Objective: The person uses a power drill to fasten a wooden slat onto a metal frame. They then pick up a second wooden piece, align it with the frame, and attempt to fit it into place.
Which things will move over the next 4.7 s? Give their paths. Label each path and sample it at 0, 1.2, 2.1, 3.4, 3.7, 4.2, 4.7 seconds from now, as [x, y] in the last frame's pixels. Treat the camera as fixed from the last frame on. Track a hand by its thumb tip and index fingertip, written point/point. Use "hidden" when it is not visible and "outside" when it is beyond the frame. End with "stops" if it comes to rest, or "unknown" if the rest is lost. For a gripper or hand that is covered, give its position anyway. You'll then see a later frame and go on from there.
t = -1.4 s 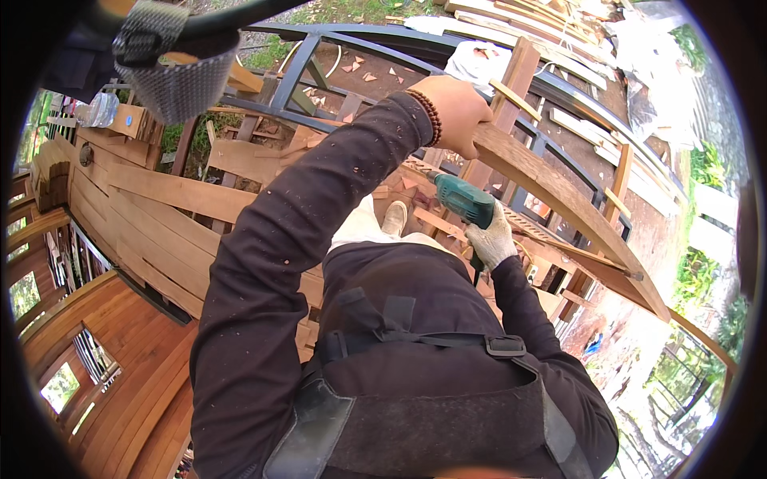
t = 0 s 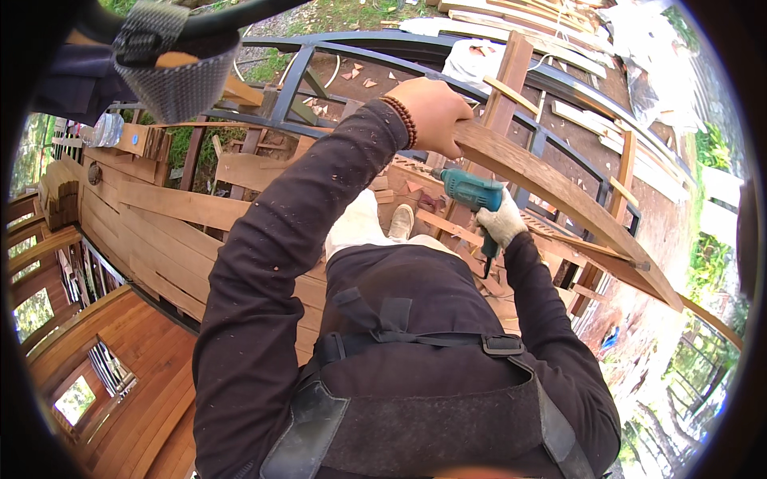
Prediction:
teal corded power drill: [472, 190] [470, 175] [441, 159] [431, 156] [429, 158] [427, 158] [434, 159]
right hand: [480, 211]/[487, 191] [482, 199]/[484, 187] [455, 179]/[454, 162] [443, 171]/[441, 155] stops

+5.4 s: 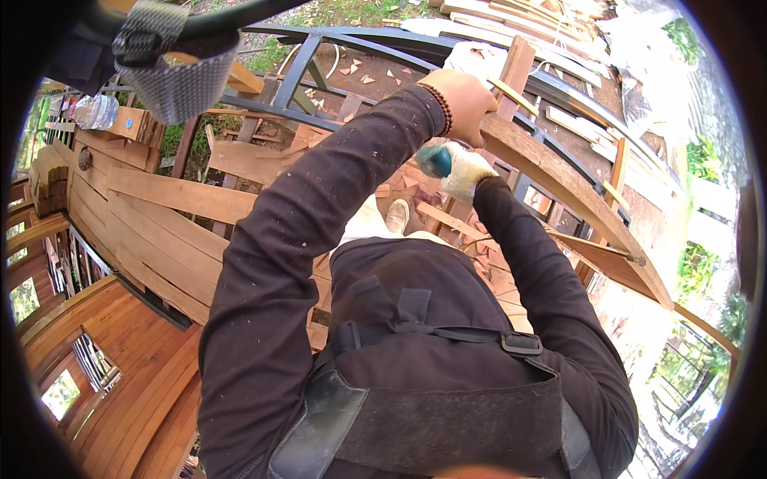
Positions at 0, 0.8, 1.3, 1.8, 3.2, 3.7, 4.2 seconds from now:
right hand: [444, 174]/[441, 151] [444, 166]/[442, 151] [439, 169]/[438, 154] [443, 166]/[439, 148] [458, 175]/[457, 157] [436, 167]/[431, 148] [441, 168]/[435, 148]

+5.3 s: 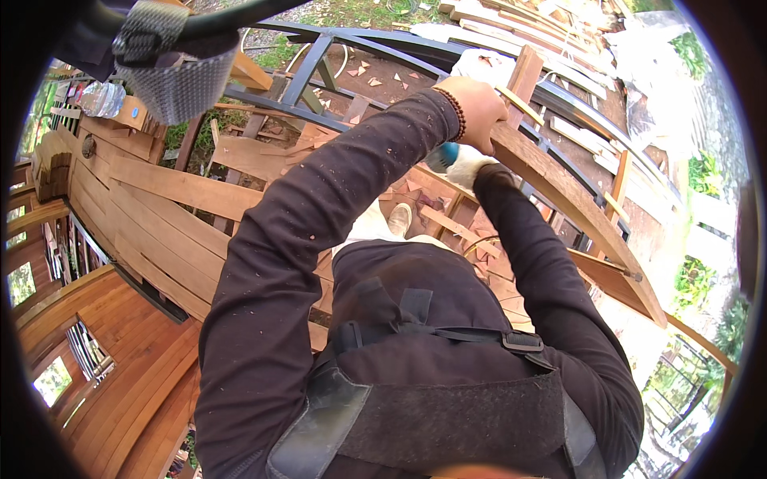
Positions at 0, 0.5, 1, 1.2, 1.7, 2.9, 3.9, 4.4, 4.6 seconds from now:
teal corded power drill: [442, 157] [445, 160] [439, 171] [440, 163] [436, 181] [449, 158] [436, 182] [447, 155] [453, 166]
right hand: [443, 168]/[443, 155] [447, 174]/[445, 162] [446, 188]/[454, 170] [440, 173]/[444, 158] [446, 198]/[454, 179] [454, 174]/[460, 168] [449, 197]/[456, 178] [452, 171]/[459, 156] [460, 182]/[466, 163]

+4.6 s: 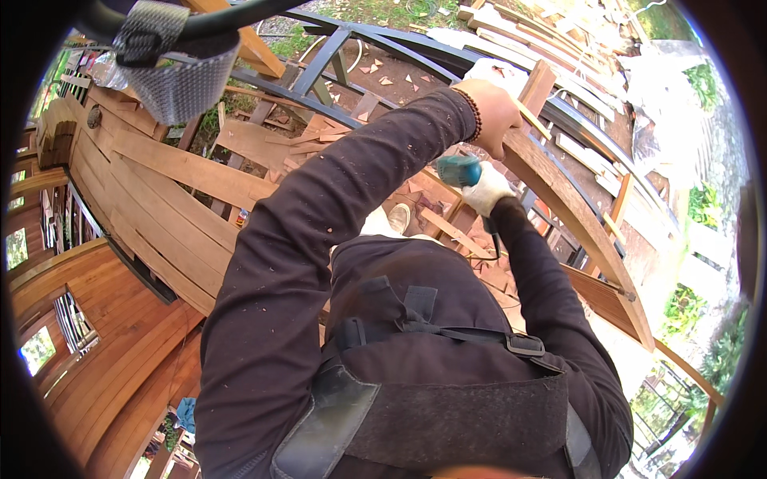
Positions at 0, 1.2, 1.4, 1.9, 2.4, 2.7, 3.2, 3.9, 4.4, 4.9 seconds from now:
teal corded power drill: [458, 170] [456, 162] [456, 162] [459, 163] [457, 169] [451, 171] [488, 190] [466, 185] [462, 175] [455, 178]
right hand: [463, 186]/[471, 169] [459, 176]/[453, 162] [457, 175]/[447, 163] [463, 174]/[457, 157] [466, 186]/[470, 168] [459, 190]/[466, 174] [490, 209]/[491, 197] [473, 203]/[481, 181] [469, 191]/[476, 170] [464, 195]/[471, 174]

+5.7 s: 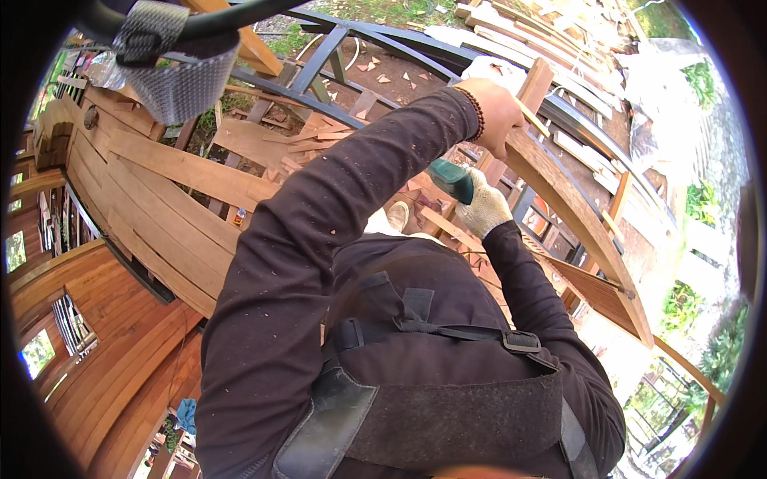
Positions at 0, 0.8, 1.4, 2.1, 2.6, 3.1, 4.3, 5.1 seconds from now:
teal corded power drill: [452, 180] [436, 192] [436, 192] [441, 188] [446, 179] [452, 167] [438, 180] [434, 178]
right hand: [460, 196]/[467, 176] [452, 216]/[452, 188] [459, 211]/[451, 181] [459, 210]/[457, 180] [462, 196]/[461, 173] [466, 181]/[467, 160] [459, 196]/[457, 176] [455, 195]/[452, 175]

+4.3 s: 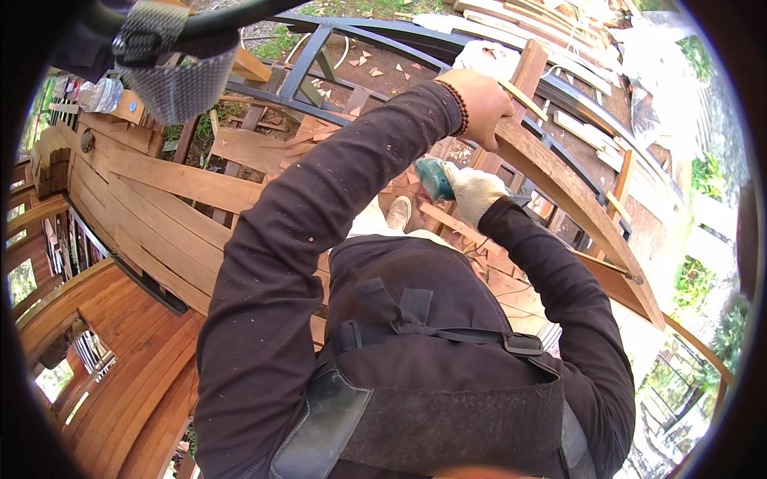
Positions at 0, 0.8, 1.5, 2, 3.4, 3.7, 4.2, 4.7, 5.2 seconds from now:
teal corded power drill: [433, 177] [428, 176] [461, 147] [486, 184] [438, 187] [431, 189] [432, 169] [435, 166] [427, 160]
left hand: [488, 145]/[491, 122] [492, 143]/[492, 117] [493, 136]/[496, 113] [495, 136]/[490, 110] [491, 136]/[501, 129] [491, 138]/[503, 133] [489, 146]/[504, 140] [485, 152]/[496, 144] [480, 149]/[492, 143]
right hand: [455, 192]/[452, 172] [450, 192]/[446, 172] [472, 162]/[465, 142] [490, 209]/[500, 188] [432, 211]/[460, 197] [422, 211]/[452, 199] [426, 186]/[447, 176] [429, 177]/[444, 172] [419, 162]/[429, 161]

